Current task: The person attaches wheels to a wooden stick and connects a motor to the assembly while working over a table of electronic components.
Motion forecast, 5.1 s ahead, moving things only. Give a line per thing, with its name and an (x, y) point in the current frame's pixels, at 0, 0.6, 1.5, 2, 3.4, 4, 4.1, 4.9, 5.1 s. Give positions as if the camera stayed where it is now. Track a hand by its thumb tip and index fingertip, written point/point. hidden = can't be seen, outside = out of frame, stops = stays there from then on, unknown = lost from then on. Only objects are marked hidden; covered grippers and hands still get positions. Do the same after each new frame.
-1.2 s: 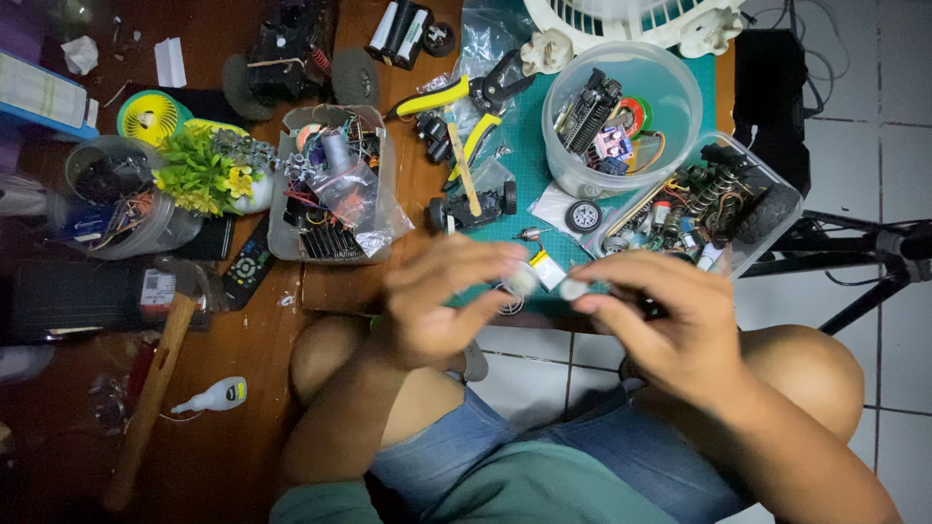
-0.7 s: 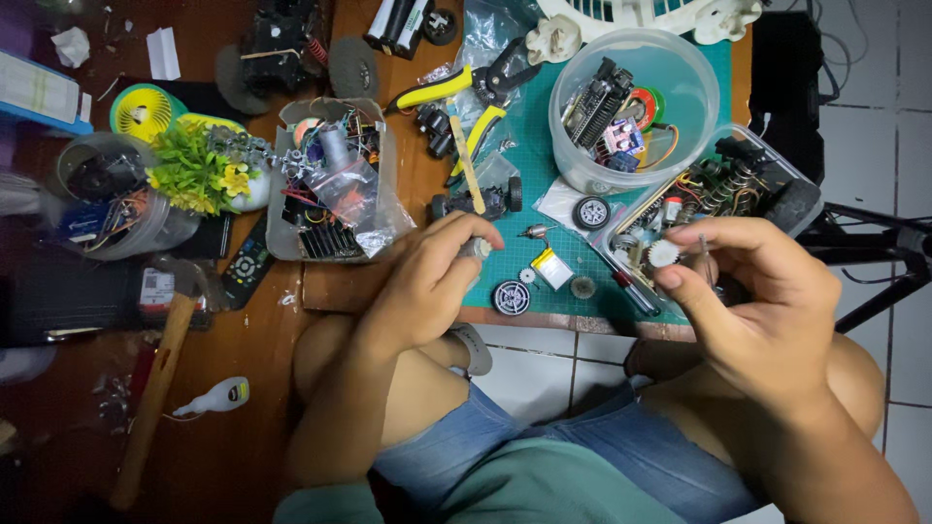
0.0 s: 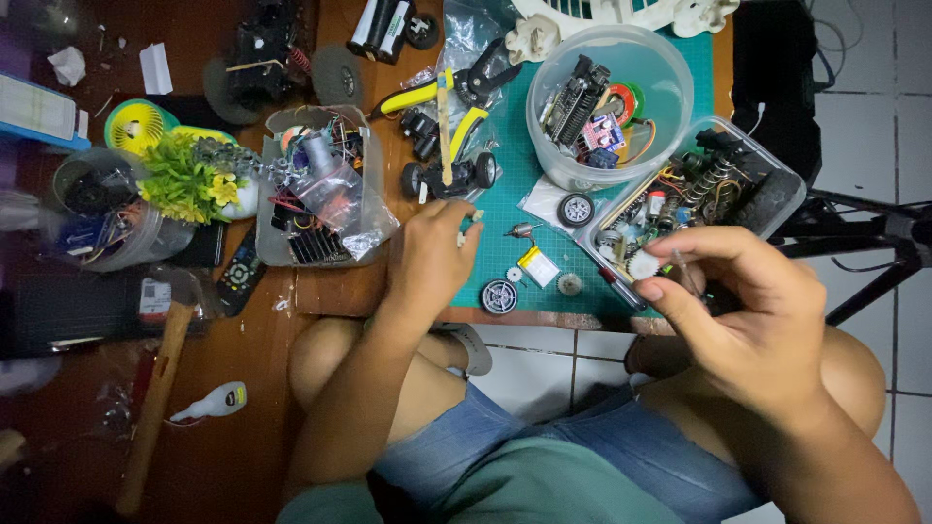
small silver motor: (464, 273) (465, 293) (475, 240) (484, 243) (492, 246) (528, 286) stops
small white plastic gear: (642, 265) (560, 277) (581, 226) (571, 232) (573, 234) (565, 271) stops
small cream plastic gear: (462, 239) (535, 273) (565, 245) (559, 252) (558, 253) (544, 264) stops
thin metal rod: (684, 272) (646, 256) (599, 235) (591, 240) (593, 243) hidden hidden hidden hidden
left hand: (479, 228)/(473, 213) (523, 278)/(517, 261) (486, 242)/(483, 223) (494, 238)/(495, 233) (500, 256)/(501, 220) (545, 303)/(529, 263) stops
right hand: (646, 286)/(661, 246) (566, 295)/(569, 262) (579, 242)/(588, 211) (575, 251)/(583, 217) (573, 252)/(587, 219) (572, 270)/(584, 247) (571, 270)/(586, 246) (569, 268)/(586, 249) (563, 272)/(583, 258)

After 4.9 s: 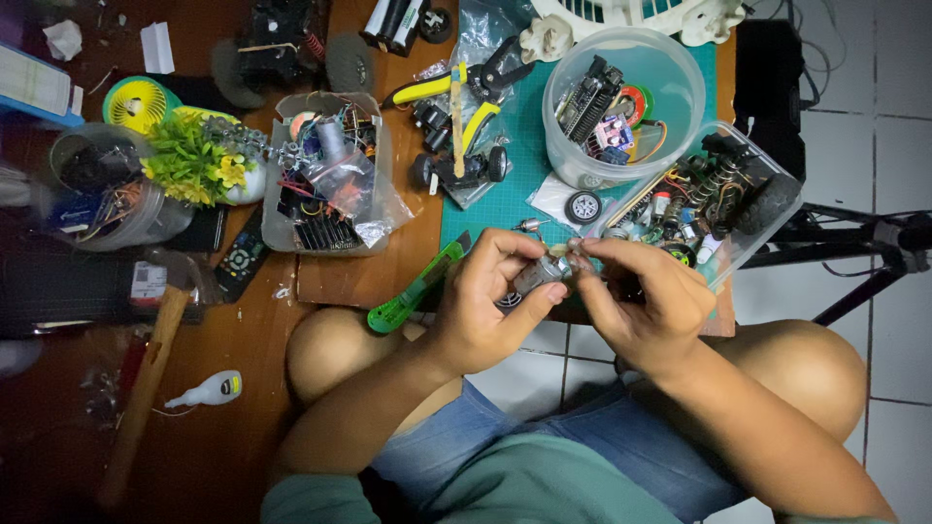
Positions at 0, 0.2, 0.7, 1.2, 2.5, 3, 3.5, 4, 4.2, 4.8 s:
small silver motor: (539, 274) (537, 274) (537, 272) (541, 271) (544, 283) (546, 283) (553, 289) (553, 292) (552, 293) (555, 301)
small white plastic gear: (575, 259) (572, 262) (582, 261) (565, 282) (561, 285) (563, 282) (564, 281) (563, 285) stops
small cream plastic gear: (558, 250) (558, 252) (547, 269) (543, 275) (547, 288) (549, 287) (554, 294) (554, 297) (553, 298) (555, 306)
thin metal rod: hidden hidden (621, 270) (608, 272) (604, 287) stops
left hand: (555, 293)/(539, 253) (553, 291)/(536, 255) (549, 289)/(526, 256) (548, 293)/(522, 262) (554, 294)/(536, 272) (555, 296)/(540, 272) (557, 300)/(557, 279) stops
right hand: (580, 259)/(599, 239) (575, 261)/(597, 246) (584, 277)/(598, 248) (576, 295)/(578, 269) (577, 291)/(572, 266) (580, 291)/(573, 265) (579, 293)/(572, 267) (576, 298)/(574, 269) (578, 302)/(577, 270) (576, 305)/(576, 277)

